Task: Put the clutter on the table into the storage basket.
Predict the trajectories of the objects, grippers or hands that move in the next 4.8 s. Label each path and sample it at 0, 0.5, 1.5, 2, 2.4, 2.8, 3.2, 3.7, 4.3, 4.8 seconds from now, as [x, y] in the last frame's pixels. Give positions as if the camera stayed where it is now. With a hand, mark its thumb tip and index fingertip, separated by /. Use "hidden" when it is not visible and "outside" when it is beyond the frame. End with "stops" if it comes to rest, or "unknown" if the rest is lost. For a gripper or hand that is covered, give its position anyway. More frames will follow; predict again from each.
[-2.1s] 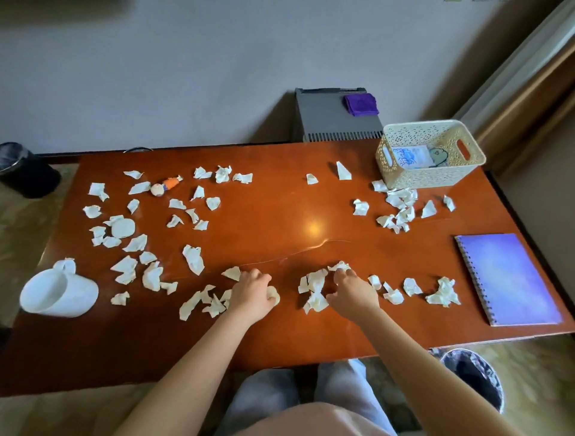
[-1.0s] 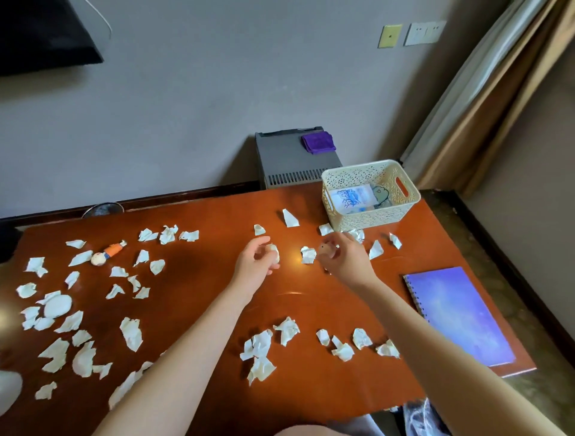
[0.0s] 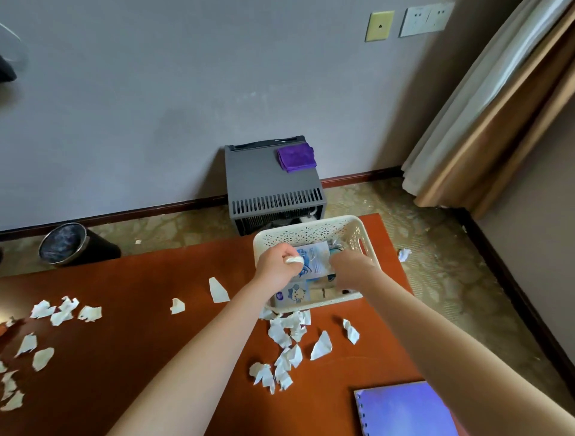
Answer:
round cream puff: [294, 260] [323, 287] [319, 287] stops
white earbud case: outside outside outside outside outside outside outside outside outside [142, 355]
small doll in orange clothes: outside outside outside outside outside outside outside outside [21, 371] [212, 343]
left hand: [297, 263]/[298, 254] [322, 281]/[323, 277] [192, 286]/[189, 267] outside outside outside outside outside outside [141, 368]/[131, 347]
right hand: [341, 277]/[338, 271] [350, 255]/[346, 252] [252, 282]/[251, 269] [35, 363]/[42, 343] outside outside outside outside outside/[15, 359] [195, 352]/[206, 334]

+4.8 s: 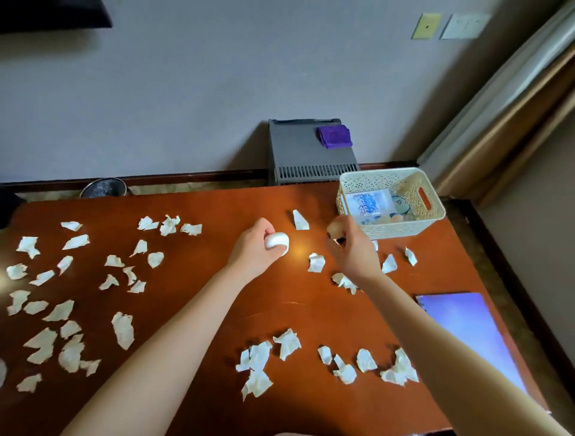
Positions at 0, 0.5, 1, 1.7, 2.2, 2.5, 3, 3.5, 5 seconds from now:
white earbud case: [277, 241] [361, 203] [361, 195] [373, 196] [402, 220] [402, 218] [397, 219] [414, 220] [414, 216]
small doll in orange clothes: [337, 232] [411, 196] [403, 185] [399, 204] stops
left hand: [284, 245]/[274, 232] [366, 206]/[358, 195] [366, 196]/[358, 191] [378, 196]/[372, 187] [407, 219]/[400, 219] [399, 218]/[390, 216] [395, 218]/[388, 220] [417, 211]/[415, 214] [334, 255]/[324, 237]
right hand: [326, 236]/[333, 225] [407, 202]/[409, 185] [410, 183]/[408, 180] [427, 181]/[430, 169] [431, 187]/[427, 180] [430, 188]/[426, 183] [430, 188]/[425, 190] [430, 190]/[426, 192] [407, 260]/[413, 249]

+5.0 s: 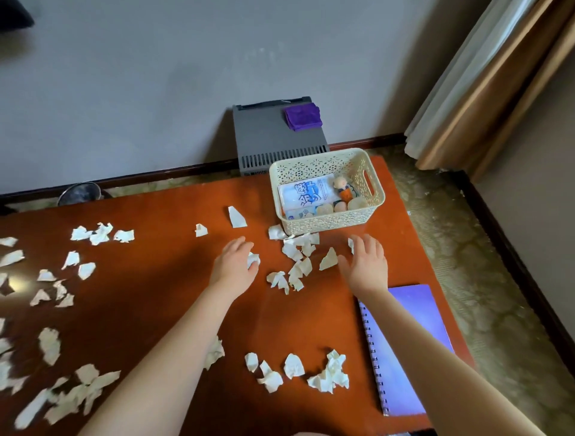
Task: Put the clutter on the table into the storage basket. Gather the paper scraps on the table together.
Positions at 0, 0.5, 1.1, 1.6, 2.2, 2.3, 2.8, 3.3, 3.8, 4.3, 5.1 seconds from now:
white paper scraps: [72, 391] [72, 391] [72, 391] [72, 391] [72, 391] [68, 385] [154, 341] [218, 314] [196, 298] [196, 298] [131, 289]
left hand: [256, 256]/[250, 236] [255, 278]/[251, 253] [194, 292]/[188, 266] [57, 362]/[57, 331] outside outside [35, 388]/[27, 357] [114, 378]/[112, 342] [77, 345]/[83, 331] outside outside
right hand: [340, 254]/[352, 241] [298, 265]/[306, 238] [235, 286]/[240, 257] [102, 351]/[114, 311] [15, 408]/[16, 367] [17, 415]/[9, 380] [81, 409]/[48, 385] [149, 374]/[140, 346] [118, 334]/[114, 305] [34, 310]/[32, 279] outside

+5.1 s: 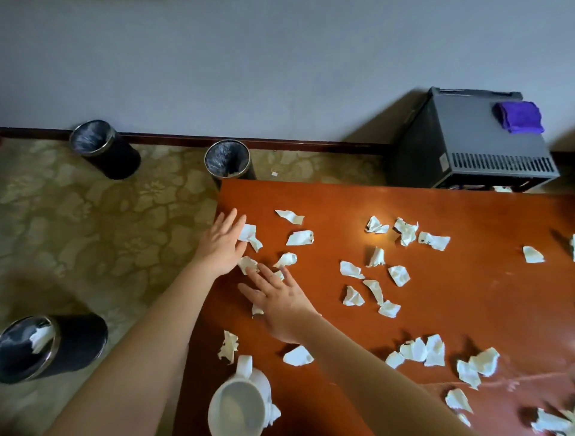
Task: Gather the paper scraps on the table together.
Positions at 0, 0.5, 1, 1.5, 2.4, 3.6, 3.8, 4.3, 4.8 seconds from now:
white paper scraps: [274, 265] [299, 268] [367, 275] [377, 306] [383, 309] [358, 281] [349, 280] [374, 319] [397, 332]
left hand: [244, 238]/[243, 212] [267, 258]/[267, 232] [309, 275]/[316, 247] [241, 329]/[223, 285] [229, 351]/[222, 335] [321, 233]/[305, 204] [329, 239]/[312, 211] [375, 294]/[352, 274] [378, 290]/[361, 258]
right hand: [257, 311]/[238, 280] [285, 312]/[276, 284] [339, 319]/[336, 290] [289, 366]/[275, 334] [313, 343]/[300, 306] [375, 238]/[378, 219] [360, 243]/[366, 215] [402, 290]/[391, 265] [421, 262]/[418, 238]

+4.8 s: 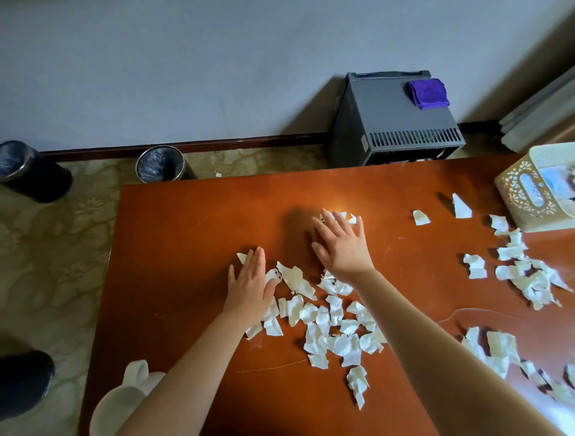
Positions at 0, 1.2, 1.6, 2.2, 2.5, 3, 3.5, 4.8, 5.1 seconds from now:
white paper scraps: [319, 310] [332, 303] [371, 317] [411, 333] [481, 354] [455, 345] [466, 330] [430, 303] [452, 317]
left hand: [276, 273]/[262, 245] [278, 316]/[266, 284] [351, 323]/[343, 289] [534, 365]/[517, 316] [535, 385]/[522, 339] [481, 337]/[473, 305] [503, 274]/[490, 239] [432, 250]/[430, 222] [497, 298]/[479, 260]
right hand: [312, 239]/[313, 218] [309, 354]/[306, 324] [372, 346]/[371, 315] outside outside/[573, 347] [526, 336]/[510, 300] [566, 304]/[574, 278] [499, 260]/[479, 233] [536, 295]/[528, 268]

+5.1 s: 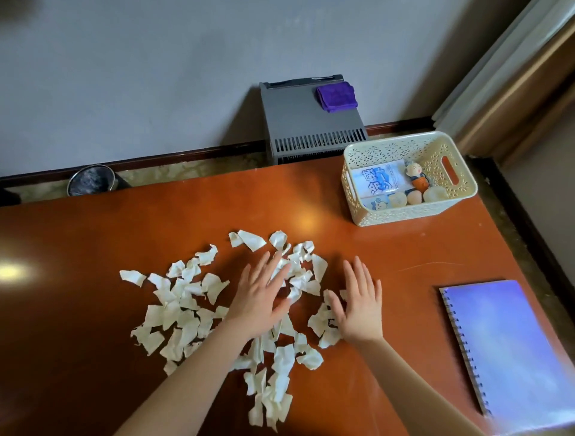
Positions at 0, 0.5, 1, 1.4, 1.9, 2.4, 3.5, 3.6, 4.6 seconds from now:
white paper scraps: [261, 315] [247, 319] [240, 316] [231, 315] [238, 317] [241, 318] [239, 322] stops
left hand: [292, 293]/[288, 257] [259, 330]/[248, 291] [211, 385]/[205, 352] [183, 396]/[178, 364] [218, 402]/[202, 367] [238, 376]/[229, 343] [240, 392]/[235, 362] [238, 387]/[239, 362] [226, 384]/[223, 410]
right hand: [330, 288]/[343, 262] [292, 304]/[301, 269] [240, 408]/[252, 356] [237, 363]/[252, 325] [265, 404]/[283, 371] [255, 395]/[254, 358] [253, 412]/[257, 383] [256, 409]/[262, 388] [272, 396]/[277, 384]

